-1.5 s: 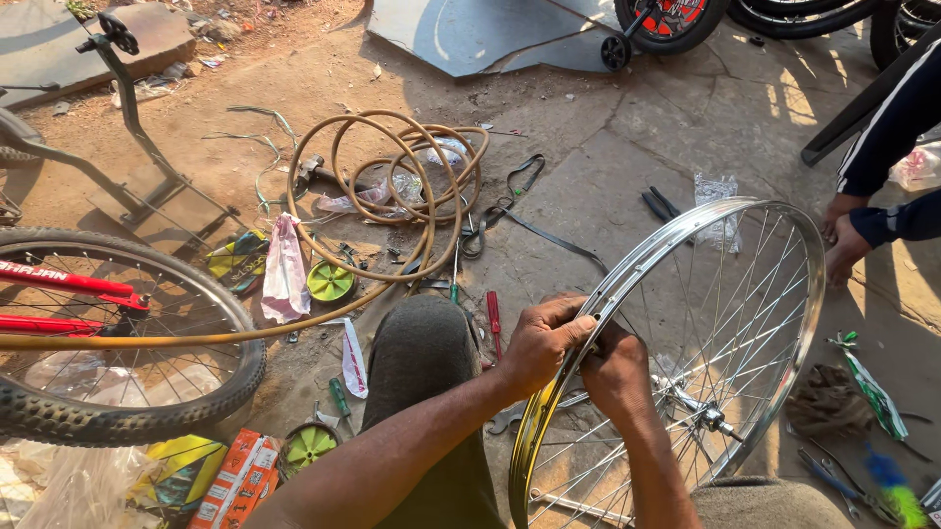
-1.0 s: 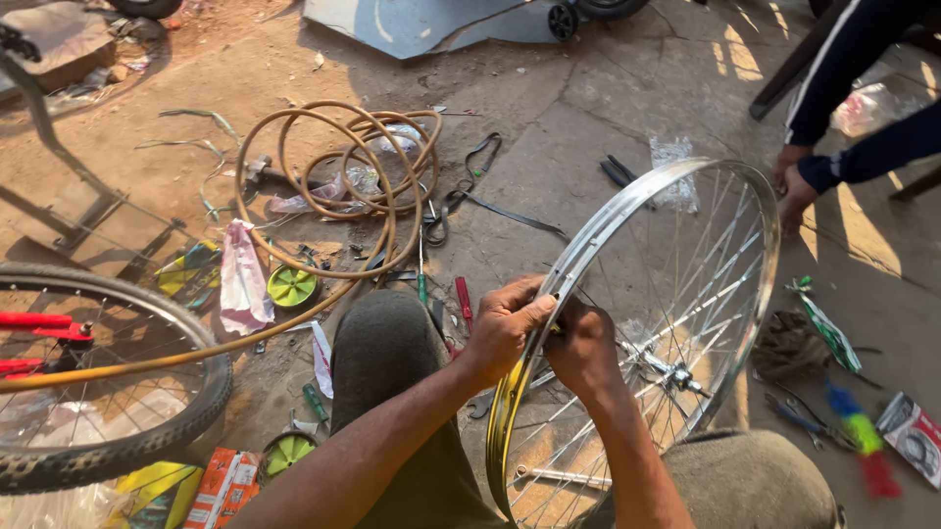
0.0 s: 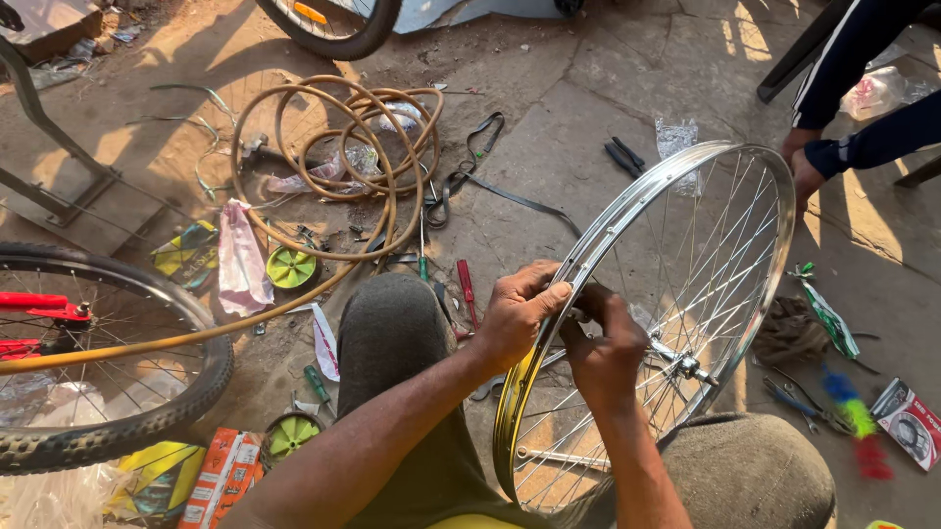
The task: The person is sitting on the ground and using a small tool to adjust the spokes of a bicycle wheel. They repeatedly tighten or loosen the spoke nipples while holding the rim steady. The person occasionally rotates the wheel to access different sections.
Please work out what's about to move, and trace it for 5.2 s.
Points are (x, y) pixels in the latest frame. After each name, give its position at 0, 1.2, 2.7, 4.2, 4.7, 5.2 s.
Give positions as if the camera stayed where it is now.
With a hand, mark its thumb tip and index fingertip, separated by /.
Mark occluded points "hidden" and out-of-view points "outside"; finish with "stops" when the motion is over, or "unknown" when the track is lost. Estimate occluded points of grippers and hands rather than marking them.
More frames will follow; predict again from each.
silver spoked bicycle wheel: (650, 331) (660, 345) (759, 383) (826, 404) (795, 390) (805, 395)
left hand: (560, 287)/(573, 277) (582, 300)/(593, 286) (828, 377)/(847, 338) (766, 310)/(794, 311) (742, 314)/(768, 309) (743, 326)/(764, 317)
right hand: (554, 314)/(563, 295) (590, 341)/(582, 310) (878, 414)/(824, 353) (779, 424)/(798, 385) (767, 349)/(757, 331) (769, 371)/(808, 369)

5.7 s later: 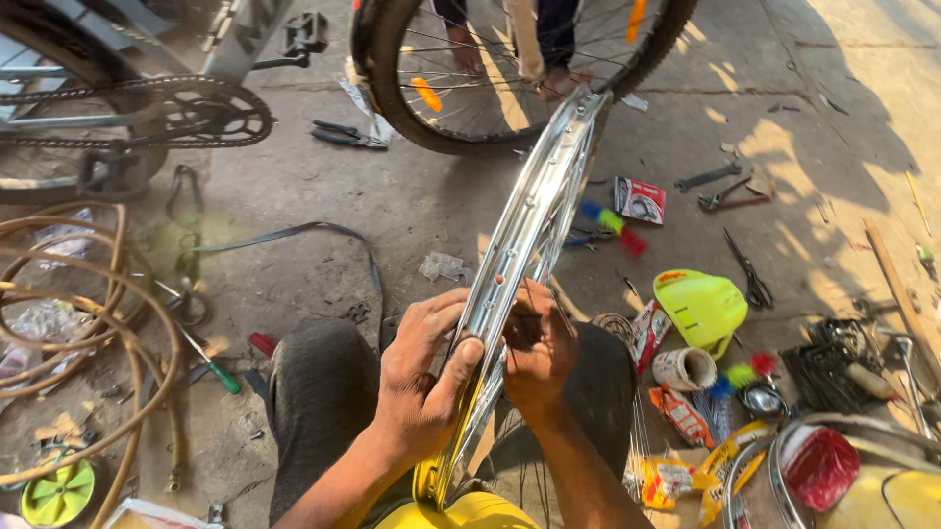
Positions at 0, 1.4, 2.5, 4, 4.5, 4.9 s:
silver spoked bicycle wheel: (518, 294) (575, 296) (550, 293) (554, 304) (509, 285) (381, 297)
small metal spoke key: hidden hidden hidden hidden (585, 293) (496, 307)
left hand: (477, 344)/(475, 311) (549, 352)/(545, 320) (508, 368)/(509, 323) (536, 408)/(522, 325) (442, 290)/(421, 244) (314, 271)/(291, 226)
right hand: (507, 318)/(513, 294) (503, 334)/(546, 303) (475, 369)/(496, 343) (544, 367)/(550, 352) (578, 304)/(586, 305) (492, 322)/(496, 312)

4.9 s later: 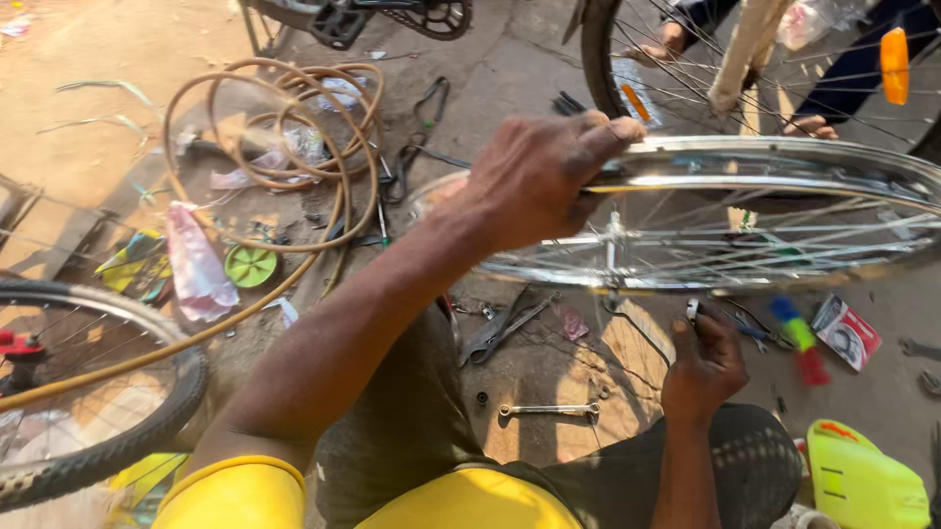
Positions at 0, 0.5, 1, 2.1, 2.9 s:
silver spoked bicycle wheel: (676, 217) (334, 191) (235, 229) (294, 168) (294, 168)
small metal spoke key: (692, 309) (554, 243) (606, 277) hidden hidden
left hand: (616, 172)/(638, 123) (350, 222)/(336, 194) (347, 307)/(342, 300) (576, 241)/(576, 229) (542, 184)/(539, 183)
right hand: (678, 318)/(689, 312) (542, 273)/(557, 254) (600, 292)/(609, 280) (541, 404)/(538, 395) (449, 285)/(446, 292)

